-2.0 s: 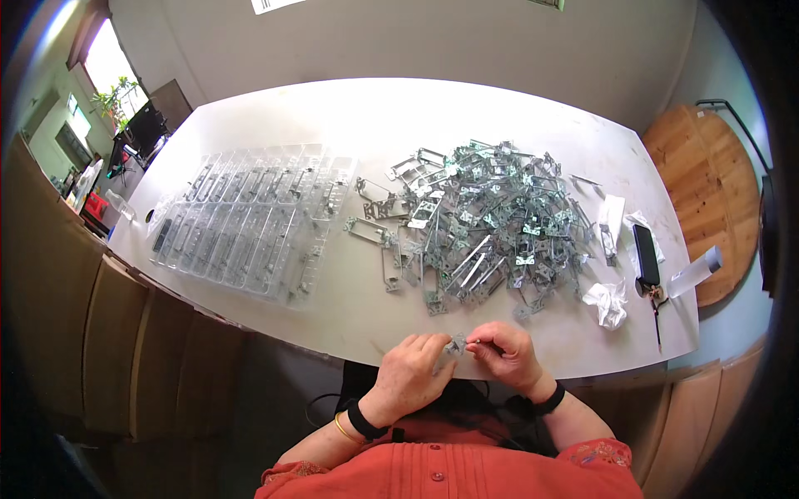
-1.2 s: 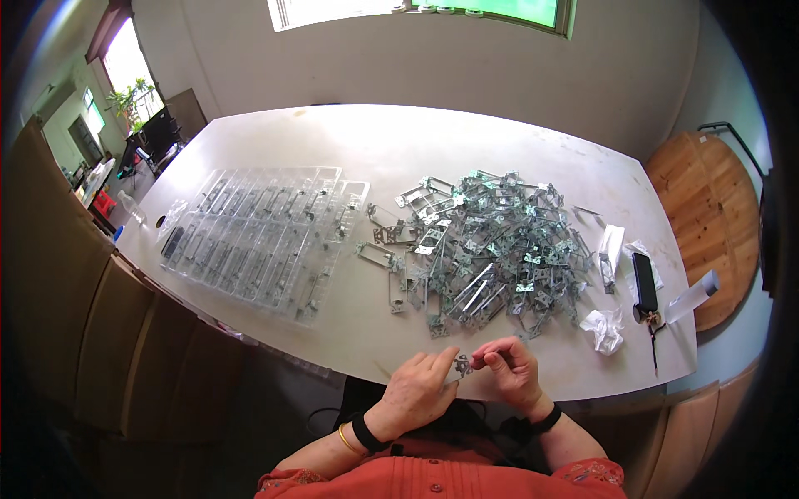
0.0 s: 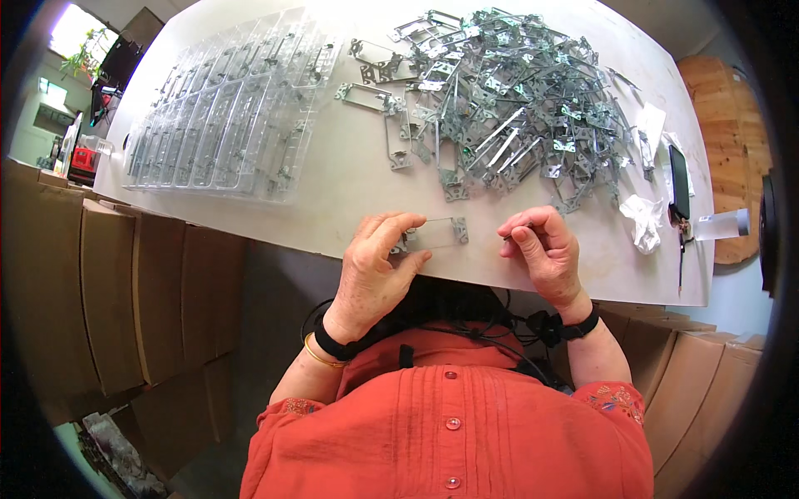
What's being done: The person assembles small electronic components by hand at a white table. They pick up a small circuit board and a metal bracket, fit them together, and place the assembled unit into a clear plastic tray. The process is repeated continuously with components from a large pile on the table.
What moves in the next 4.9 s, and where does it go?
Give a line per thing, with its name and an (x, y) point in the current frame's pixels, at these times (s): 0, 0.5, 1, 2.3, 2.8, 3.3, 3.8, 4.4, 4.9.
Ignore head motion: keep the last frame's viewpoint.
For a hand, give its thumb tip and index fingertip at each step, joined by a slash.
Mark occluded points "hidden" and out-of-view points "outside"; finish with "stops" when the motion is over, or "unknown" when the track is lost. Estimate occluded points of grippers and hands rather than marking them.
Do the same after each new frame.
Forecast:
rectangular metal bracket: (431, 235) (430, 230) (438, 235) (445, 233) (440, 236) hidden hidden (181, 78) (189, 78)
left hand: (423, 257)/(421, 219) (410, 246)/(405, 216) (419, 244)/(412, 235) (433, 248)/(423, 235) (422, 240)/(416, 235) (291, 196)/(287, 192) (161, 99)/(163, 102) (166, 81)/(167, 83) (178, 82)/(178, 86)
right hand: (516, 232)/(515, 225) (518, 230)/(517, 224) (520, 226)/(521, 225) (522, 213)/(528, 214) (517, 213)/(522, 214) (513, 212)/(515, 214) (511, 214)/(514, 216) (520, 216)/(526, 218) (526, 215)/(530, 217)

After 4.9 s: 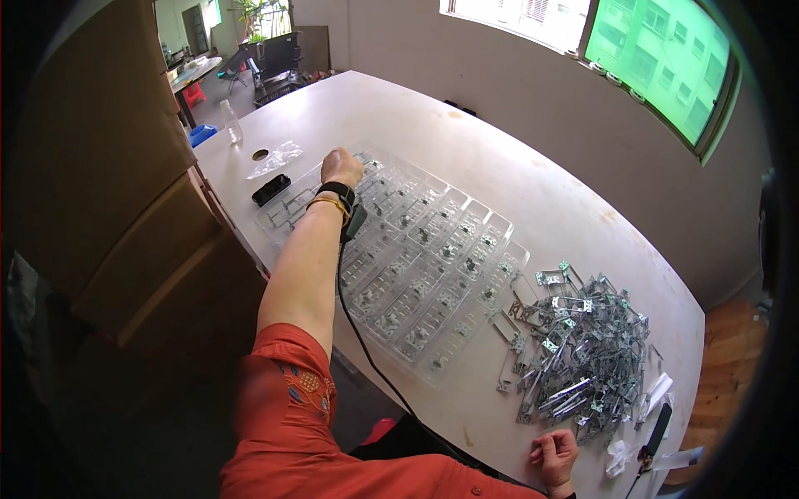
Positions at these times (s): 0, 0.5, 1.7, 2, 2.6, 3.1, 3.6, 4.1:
rectangular metal bracket: (506, 328) (506, 328) (506, 328) (508, 327) (501, 324) (518, 340) (526, 341) (547, 366)
left hand: (351, 163)/(346, 164) (354, 164)/(348, 163) (502, 369)/(505, 356) (502, 340)/(502, 325) (501, 324)/(496, 320) (513, 335)/(513, 332) (519, 335)/(523, 330) (541, 358)/(547, 354)
right hand: (547, 436)/(548, 438) (547, 437)/(548, 439) (540, 456)/(539, 457) stops

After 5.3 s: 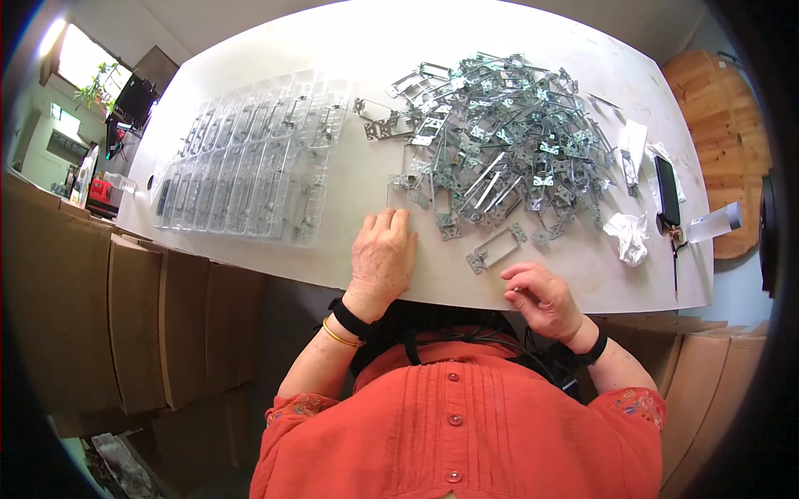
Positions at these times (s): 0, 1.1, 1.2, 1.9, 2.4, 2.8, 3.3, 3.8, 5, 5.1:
small metal pin: (516, 289) hidden hidden hidden hidden hidden hidden hidden hidden (498, 278)
rectangular metal bracket: (397, 203) (401, 215) (401, 215) (424, 250) (437, 261) (438, 267) (443, 270) (445, 269) (436, 281) (435, 274)
left hand: (408, 235)/(406, 216) (410, 241)/(411, 225) (410, 241)/(411, 225) (454, 281)/(451, 263) (419, 265)/(427, 232) (425, 272)/(419, 238) (437, 293)/(427, 247) (432, 305)/(434, 269) (410, 281)/(413, 271) (408, 271)/(411, 264)
right hand: (511, 294)/(514, 287) (506, 280)/(508, 276) (506, 280)/(508, 276) (507, 280)/(511, 276) (514, 278)/(515, 276) (518, 281)/(519, 279) (519, 277)/(519, 276) (517, 273)/(519, 273) (506, 278)/(504, 274) (504, 276)/(504, 272)

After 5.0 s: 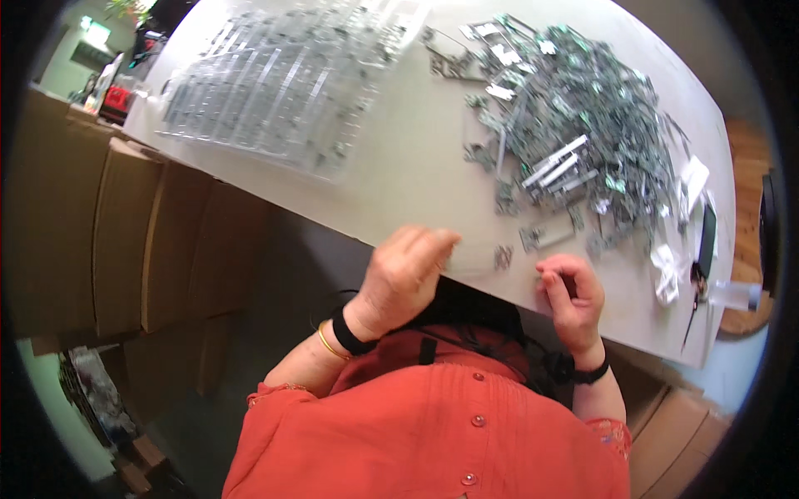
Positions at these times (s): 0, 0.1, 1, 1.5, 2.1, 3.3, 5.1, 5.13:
small metal pin: hidden (539, 274) (525, 247) (520, 246) (518, 245) (521, 254) (507, 261) (508, 260)
left hand: (444, 250)/(452, 240) (445, 238)/(452, 230) (460, 255)/(464, 222) stops
right hand: (546, 275)/(546, 271) (546, 273)/(547, 268) (532, 251)/(534, 240) (525, 250)/(529, 241) (524, 249)/(527, 239) (527, 253)/(532, 247) (508, 265)/(517, 259) (509, 265)/(517, 259)

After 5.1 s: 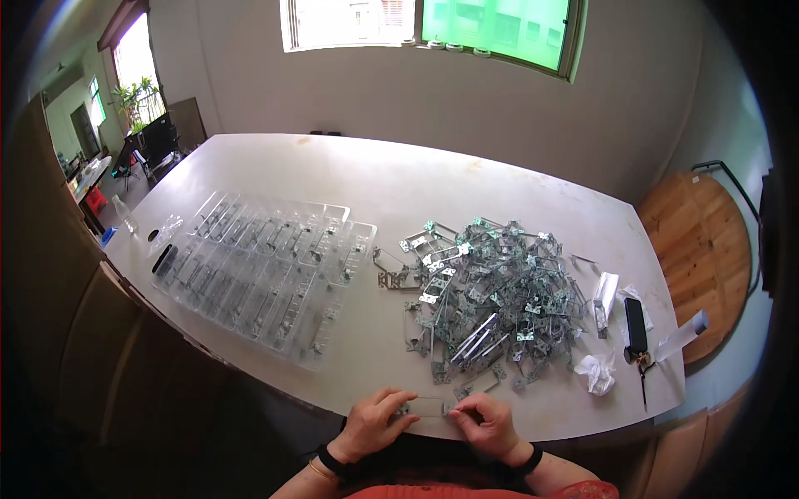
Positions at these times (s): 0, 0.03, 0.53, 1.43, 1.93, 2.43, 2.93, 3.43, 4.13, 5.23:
small metal pin: (451, 412) (451, 411) (451, 409) (451, 404) (446, 411) (439, 414) (438, 410) (434, 401) (434, 397) (431, 404)
left hand: (417, 417)/(414, 394) (417, 417)/(414, 394) (417, 415)/(415, 394) (416, 416)/(420, 394) (411, 409)/(424, 388) (408, 401)/(412, 376) (405, 385)/(407, 375) (408, 376)/(412, 367) (412, 382)/(414, 366) (423, 388)/(420, 375)
right hand: (452, 414)/(458, 408) (453, 414)/(458, 408) (451, 413)/(457, 408) (454, 410)/(457, 402) (449, 414)/(451, 407) (443, 417)/(444, 410) (444, 411)/(443, 406) (440, 399)/(440, 396) (439, 397)/(441, 392) (435, 410)/(436, 403)

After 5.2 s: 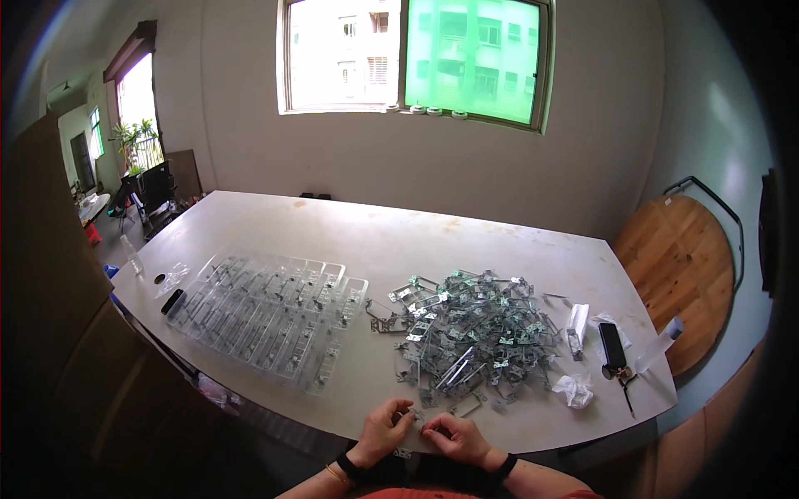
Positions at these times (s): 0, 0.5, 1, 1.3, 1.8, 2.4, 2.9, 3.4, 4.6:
small metal pin: (422, 429) (420, 430) (422, 430) (426, 431) (426, 430) (427, 430) (441, 418) stops
left hand: (413, 415)/(411, 405) (415, 427)/(411, 414) (415, 440)/(414, 413) stops
right hand: (426, 434)/(426, 429) (425, 435)/(426, 430) (426, 435)/(427, 430) (430, 433)/(432, 428) (431, 431)/(433, 426) (431, 431)/(433, 427) (449, 417)/(448, 410) (443, 419)/(443, 412) (438, 419)/(441, 414)

